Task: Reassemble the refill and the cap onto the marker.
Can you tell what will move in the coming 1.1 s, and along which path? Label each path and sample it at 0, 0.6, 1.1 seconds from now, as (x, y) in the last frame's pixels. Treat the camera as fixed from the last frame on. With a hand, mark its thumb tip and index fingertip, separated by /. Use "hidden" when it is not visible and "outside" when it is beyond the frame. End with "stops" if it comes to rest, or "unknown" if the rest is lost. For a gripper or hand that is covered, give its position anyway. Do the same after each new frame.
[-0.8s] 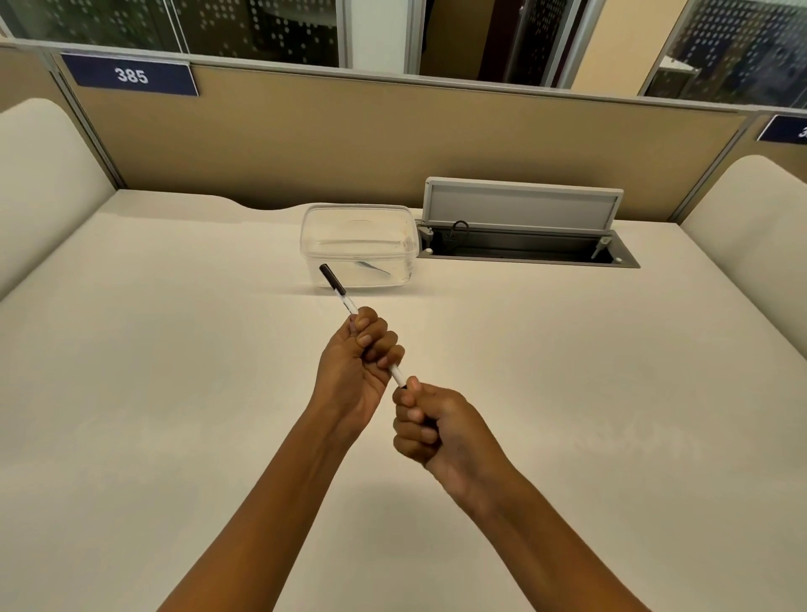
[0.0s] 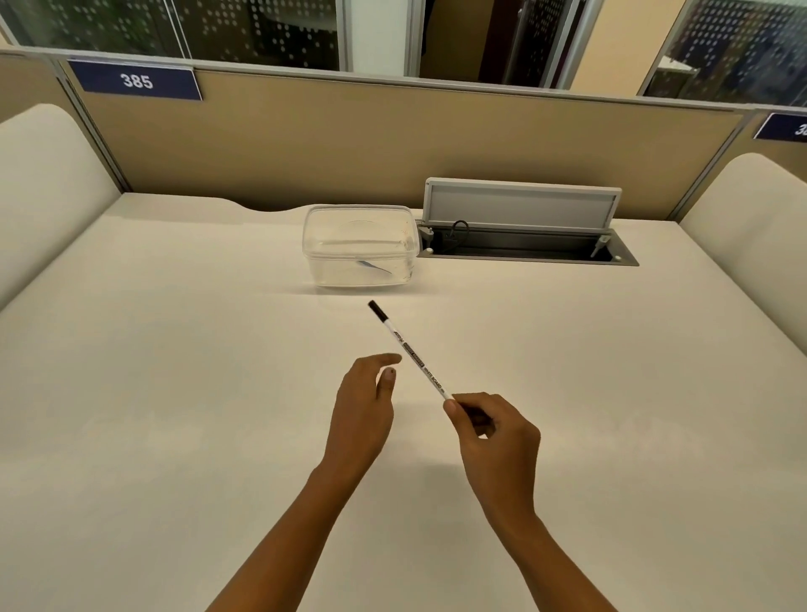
white marker with black cap: (412, 355) (465, 404) (467, 415)
left hand: (384, 371)/(397, 357) (379, 423)/(360, 405) (379, 424)/(359, 405)
right hand: (452, 405)/(452, 402) (477, 448)/(480, 454) (472, 468)/(479, 473)

